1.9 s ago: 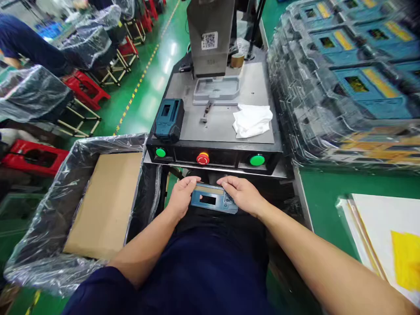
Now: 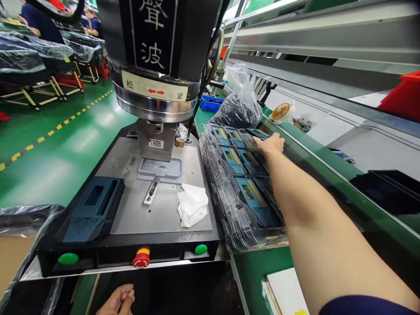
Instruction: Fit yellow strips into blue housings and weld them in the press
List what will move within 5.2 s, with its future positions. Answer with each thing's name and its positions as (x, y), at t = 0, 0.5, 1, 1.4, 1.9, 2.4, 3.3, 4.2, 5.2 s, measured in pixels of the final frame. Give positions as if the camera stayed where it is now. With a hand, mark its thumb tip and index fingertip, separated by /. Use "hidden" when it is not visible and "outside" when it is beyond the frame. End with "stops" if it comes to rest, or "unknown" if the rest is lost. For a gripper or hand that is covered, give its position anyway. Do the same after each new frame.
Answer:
blue housing with yellow strip: (259, 135) (250, 138) stops
blue plastic housing: (94, 207) (94, 207) (94, 207) (94, 207) (94, 207) (94, 207) (94, 207) (77, 218) outside
yellow strip: hidden hidden hidden hidden hidden (340, 284) outside (172, 312) outside
right hand: (253, 138)/(273, 137) (246, 147)/(249, 148) (251, 149)/(257, 146) (326, 204)/(320, 201) (338, 303)/(329, 291) (342, 293)/(329, 274) (171, 313)/(162, 307) (183, 293)/(178, 292) outside

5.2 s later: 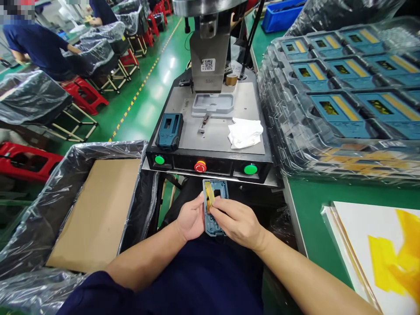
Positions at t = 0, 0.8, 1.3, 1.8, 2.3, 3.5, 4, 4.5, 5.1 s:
blue plastic housing: (215, 207) (208, 196) (215, 156) (225, 101) (214, 101) (213, 104) stops
yellow strip: (210, 195) (200, 193) (206, 159) (222, 105) (214, 105) (207, 107) (207, 107) (207, 107) hidden
left hand: (206, 192)/(223, 194) (194, 185)/(210, 182) (200, 194)/(206, 192) (193, 197)/(199, 198) (189, 194)/(197, 197) (201, 199)/(200, 197) (177, 172)/(160, 159) (188, 183)/(173, 169) (206, 203)/(207, 194)
right hand: (218, 217)/(207, 212) (204, 223)/(211, 188) (225, 173)/(219, 142) (233, 110)/(231, 94) (221, 106)/(221, 102) (205, 114)/(214, 103) (243, 169)/(243, 178) (243, 170)/(246, 179) (247, 167)/(254, 181)

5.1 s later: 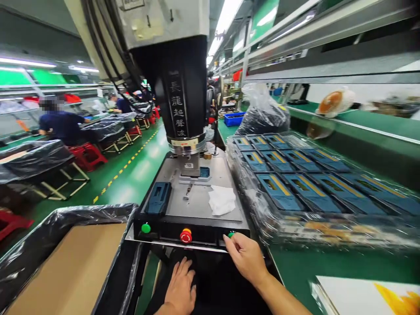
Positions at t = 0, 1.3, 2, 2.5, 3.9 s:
blue plastic housing: (197, 173) (196, 173) (194, 170) (181, 229) (193, 286)
yellow strip: hidden (193, 176) hidden hidden (185, 272)
left hand: (193, 287)/(195, 272) (195, 284)/(197, 274) (191, 282)/(196, 271) (179, 271)/(181, 269) (192, 275)/(179, 253)
right hand: (226, 235)/(235, 252) (196, 177)/(198, 176) (194, 174)/(197, 174) (188, 242)/(183, 238) (197, 269)/(190, 266)

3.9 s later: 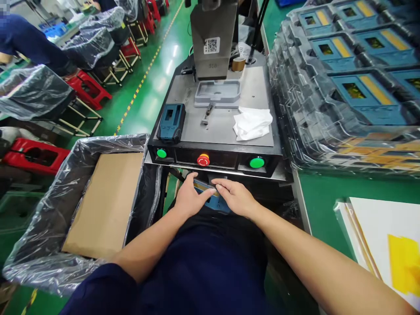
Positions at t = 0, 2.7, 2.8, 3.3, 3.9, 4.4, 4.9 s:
blue plastic housing: (211, 196) outside stops
yellow strip: (204, 187) outside outside hidden hidden hidden hidden
right hand: (217, 186)/(209, 183) outside outside (264, 202)/(243, 196) (232, 257)/(228, 249) (222, 231)/(218, 232) (221, 221)/(219, 221)

